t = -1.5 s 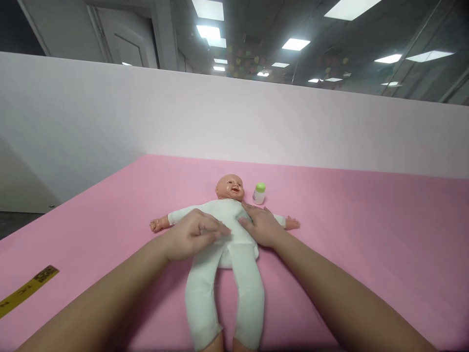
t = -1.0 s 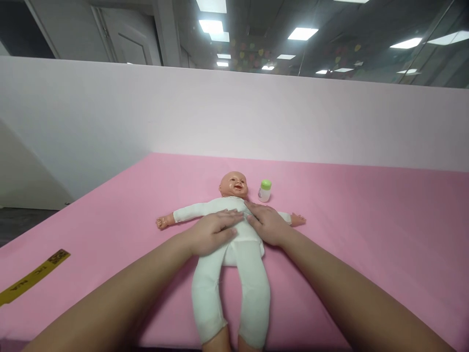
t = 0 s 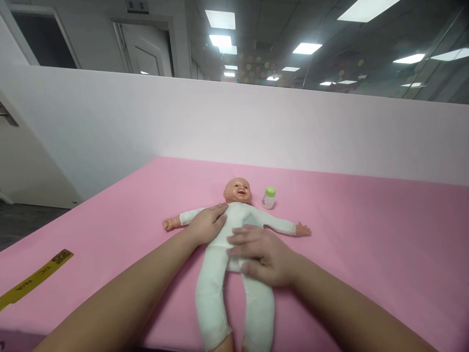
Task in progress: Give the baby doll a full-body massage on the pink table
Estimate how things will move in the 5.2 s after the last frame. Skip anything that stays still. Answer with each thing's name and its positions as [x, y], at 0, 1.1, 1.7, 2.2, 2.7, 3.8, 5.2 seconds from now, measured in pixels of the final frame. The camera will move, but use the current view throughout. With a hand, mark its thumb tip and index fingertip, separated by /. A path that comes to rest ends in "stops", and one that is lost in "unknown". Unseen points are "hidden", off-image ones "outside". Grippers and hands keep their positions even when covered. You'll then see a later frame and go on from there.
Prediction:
left hand: [227, 215]/[230, 204] [228, 217]/[229, 206] [244, 255]/[257, 242] [238, 223]/[239, 207] [196, 216]/[192, 207] [184, 201]/[183, 197] [183, 202]/[182, 197]
right hand: [240, 266]/[227, 250] [251, 226]/[254, 209] [250, 227]/[255, 209] unknown

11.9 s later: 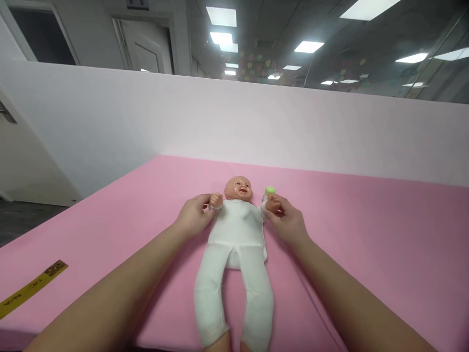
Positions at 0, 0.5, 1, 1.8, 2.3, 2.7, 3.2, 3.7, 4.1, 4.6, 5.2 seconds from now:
left hand: [219, 208]/[219, 202] [219, 230]/[228, 218] [204, 197]/[203, 197] [221, 215]/[221, 206] [217, 228]/[227, 225] [216, 207]/[215, 202] [193, 197]/[192, 197] [200, 193]/[198, 192] [223, 225]/[230, 214] [223, 223]/[229, 212] [195, 200]/[194, 198]
right hand: [268, 211]/[269, 197] [256, 232]/[244, 224] [277, 209]/[279, 197] [266, 219]/[264, 208] [261, 234]/[246, 227] [270, 213]/[270, 201] [285, 210]/[286, 205] [286, 205]/[292, 195] [261, 233]/[249, 223] [259, 231]/[248, 219] [287, 208]/[287, 206]

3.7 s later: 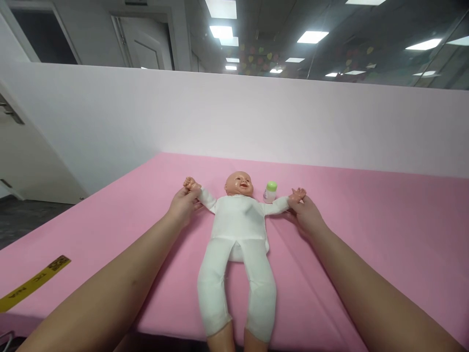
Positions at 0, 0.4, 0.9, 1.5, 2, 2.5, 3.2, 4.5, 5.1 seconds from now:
left hand: [202, 189]/[200, 188] [225, 220]/[232, 209] [225, 218]/[232, 207] [197, 196]/[196, 194] [207, 191]/[206, 190] unknown
right hand: [288, 200]/[295, 190] [264, 227]/[251, 217] [261, 226]/[250, 214] [289, 203]/[289, 200] [282, 202]/[288, 189] [264, 228]/[249, 224] [286, 202]/[287, 194] [260, 226]/[251, 219] [292, 196]/[290, 194]

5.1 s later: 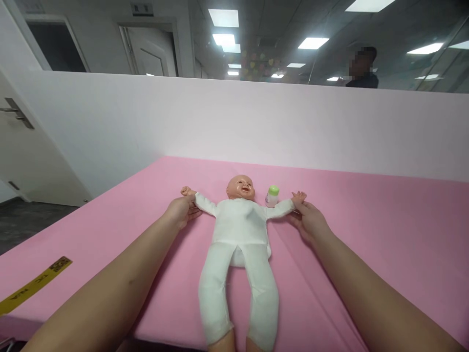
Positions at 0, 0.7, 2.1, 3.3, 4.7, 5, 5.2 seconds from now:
right hand: [294, 200]/[293, 198] [285, 206]/[294, 194] [288, 211]/[291, 207] [263, 227]/[256, 218] [287, 207]/[291, 203] [287, 206]/[291, 202] [287, 201]/[292, 195]

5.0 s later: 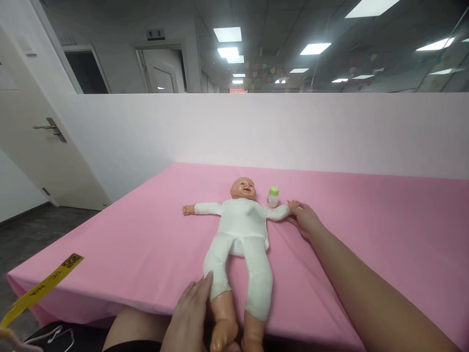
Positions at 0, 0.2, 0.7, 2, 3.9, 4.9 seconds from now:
right hand: [288, 206]/[292, 202] [287, 201]/[293, 195] [254, 218]/[249, 217] [289, 202]/[293, 199] unknown

